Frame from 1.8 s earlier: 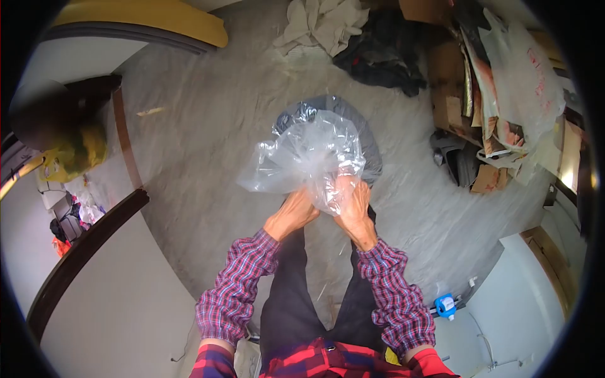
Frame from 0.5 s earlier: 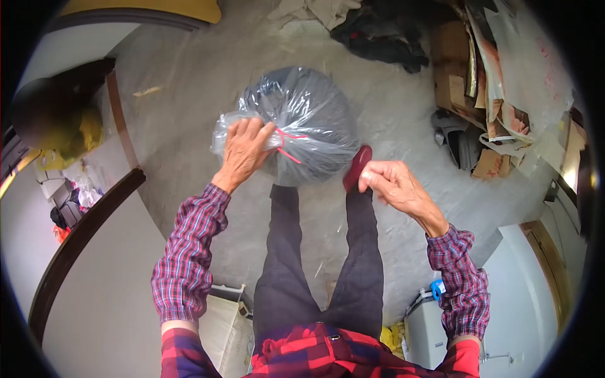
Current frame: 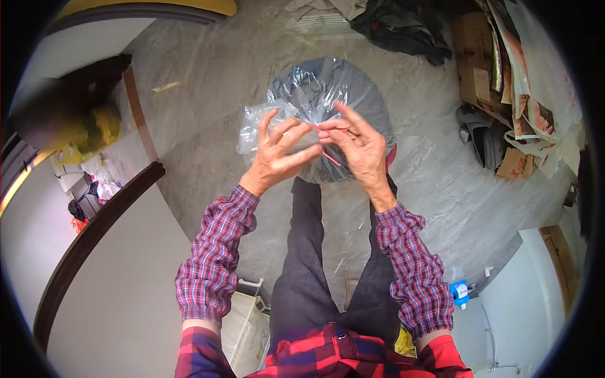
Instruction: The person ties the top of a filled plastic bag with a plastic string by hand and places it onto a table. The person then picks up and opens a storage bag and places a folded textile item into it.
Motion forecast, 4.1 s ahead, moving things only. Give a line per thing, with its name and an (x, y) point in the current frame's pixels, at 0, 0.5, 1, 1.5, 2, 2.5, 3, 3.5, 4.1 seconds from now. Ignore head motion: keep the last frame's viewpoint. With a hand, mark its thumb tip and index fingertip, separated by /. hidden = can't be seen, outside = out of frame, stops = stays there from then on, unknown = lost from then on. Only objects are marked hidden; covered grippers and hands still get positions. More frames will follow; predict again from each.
clear plastic bag of dark clothes: (326, 115) (310, 113) (291, 114) (290, 115) (295, 137) (277, 105) (287, 105) (297, 110) (310, 112)
red plastic string: (321, 138) (308, 136) (300, 134) (310, 143) (274, 162) (281, 121) (293, 140) (315, 151) hidden
left hand: (312, 154)/(319, 149) (314, 160)/(317, 147) (312, 152)/(310, 145) (315, 174)/(312, 170) (296, 188)/(299, 186) (286, 163)/(286, 155) (289, 138)/(286, 135) (306, 144)/(296, 142) (323, 156)/(320, 151)
right hand: (335, 131)/(332, 109) (316, 120)/(308, 108) (310, 97)/(301, 100) (304, 96)/(287, 93) outside (278, 115)/(269, 97) (298, 134)/(296, 133) (312, 120)/(314, 114) (336, 148)/(345, 151)

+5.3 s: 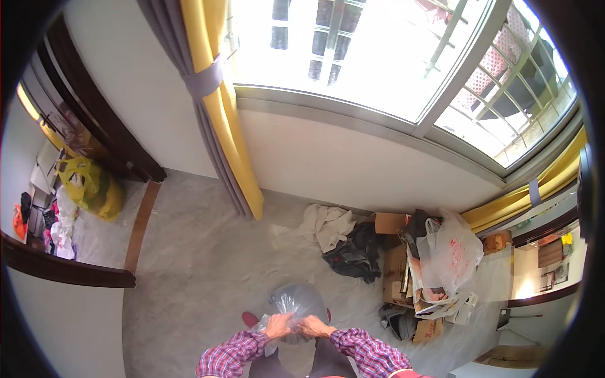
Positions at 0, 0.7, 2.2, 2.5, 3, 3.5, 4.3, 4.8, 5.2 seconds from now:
clear plastic bag of dark clothes: (297, 308) (164, 299) (57, 218) (47, 222) (43, 228) (51, 226) stops
left hand: (288, 328)/(292, 317) (182, 328)/(183, 317) (60, 226)/(59, 224) (52, 225)/(51, 223) (45, 232)/(45, 231) (51, 231)/(52, 230) (50, 236)/(49, 236) (51, 236)/(50, 240) (53, 242)/(52, 243)
right hand: (298, 326)/(300, 326) (189, 321)/(192, 319) (58, 215)/(60, 215) (49, 214)/(51, 213) (43, 223)/(44, 222) (52, 223)/(52, 223) (48, 230)/(49, 233) (50, 228)/(49, 230) (49, 233)/(48, 234)

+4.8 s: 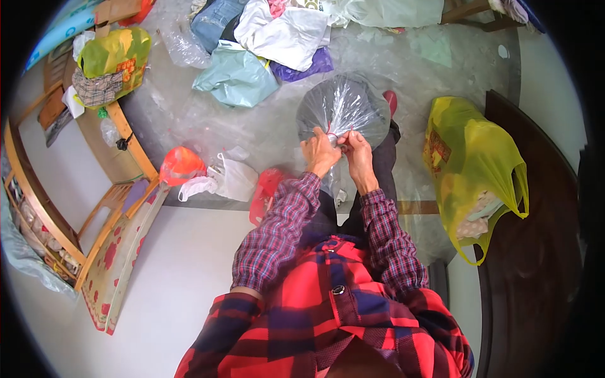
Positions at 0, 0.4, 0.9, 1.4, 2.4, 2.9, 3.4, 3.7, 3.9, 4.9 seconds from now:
clear plastic bag of dark clothes: (343, 113) (346, 113) (346, 114) (333, 113) (319, 121) (315, 123) (316, 124) (319, 124) (321, 122) (326, 123)
left hand: (336, 147)/(321, 138) (328, 150)/(319, 143) (329, 148)/(322, 141) (331, 147)/(325, 137) (339, 141)/(325, 133) (335, 142)/(327, 138) (335, 143)/(328, 133) (335, 144)/(328, 134) (336, 144)/(330, 136) (334, 130)/(331, 129)
right hand: (353, 130)/(346, 135) (337, 137)/(336, 146) (336, 154)/(336, 161) (342, 116)/(344, 126) (315, 128)/(320, 125) (335, 125)/(326, 126) (336, 117)/(335, 118) (325, 108)/(328, 102) (338, 126)/(346, 122) (325, 124)/(332, 120)

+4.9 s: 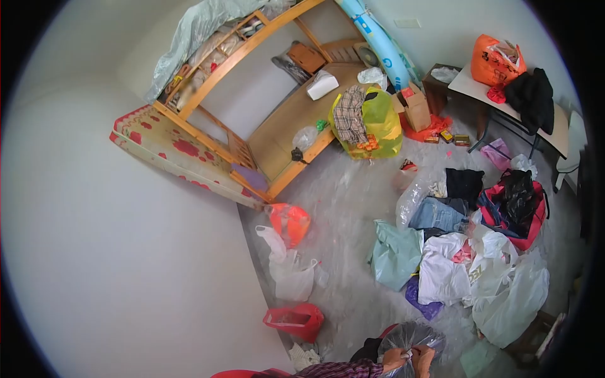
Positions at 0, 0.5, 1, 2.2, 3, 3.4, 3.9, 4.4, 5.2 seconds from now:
right hand: (415, 348)/(418, 350) (406, 347)/(407, 340) (405, 348)/(409, 347) (408, 359)/(404, 357) (409, 359)/(409, 352) (406, 354)/(410, 355) (414, 360)/(415, 351) (414, 357)/(413, 353) (412, 354)/(415, 354)

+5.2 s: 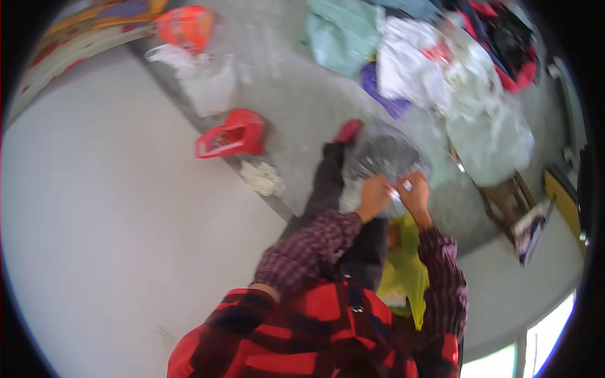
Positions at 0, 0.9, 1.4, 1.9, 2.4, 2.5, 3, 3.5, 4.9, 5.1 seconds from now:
clear plastic bag of dark clothes: (386, 168) (386, 166) (399, 175) (413, 186) (408, 172) (407, 173) (414, 168) (411, 165) (403, 157) (403, 155)
left hand: (389, 191)/(389, 190) (388, 196)/(380, 202) (390, 198)/(371, 193) (380, 212)/(378, 206) (386, 197)/(383, 193) (385, 192)/(380, 189) (385, 194)/(383, 192) (385, 200)/(384, 190) (383, 198)/(382, 194) (379, 196)/(378, 192)
right hand: (397, 183)/(402, 184) (396, 193)/(399, 193) (404, 199)/(404, 201) (394, 233)/(395, 232) (402, 210)/(402, 210) (399, 208)/(399, 209) (405, 196)/(407, 196) (401, 188)/(401, 186) (399, 198)/(402, 198) (399, 203)/(397, 192)

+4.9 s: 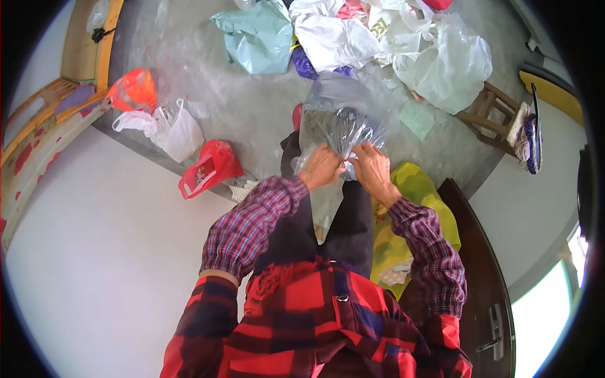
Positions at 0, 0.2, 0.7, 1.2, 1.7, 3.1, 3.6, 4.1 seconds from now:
clear plastic bag of dark clothes: (342, 121) (341, 119) (341, 111) (342, 120) (341, 119) (347, 131) (320, 132) (284, 220)
red plastic string: (348, 161) hidden hidden hidden hidden hidden hidden (317, 273)
left hand: (341, 168)/(338, 164) (337, 168)/(335, 164) (337, 167)/(335, 158) (339, 175)/(341, 171) (339, 165)/(338, 169) (313, 195)/(310, 178) (220, 188)/(223, 185) (217, 192)/(219, 177)
right hand: (354, 161)/(358, 159) (357, 166)/(348, 156) (345, 161)/(342, 156) (349, 160)/(351, 162) (353, 150)/(349, 157) (338, 166)/(332, 167) (339, 170)/(338, 153) (306, 286)/(311, 288)

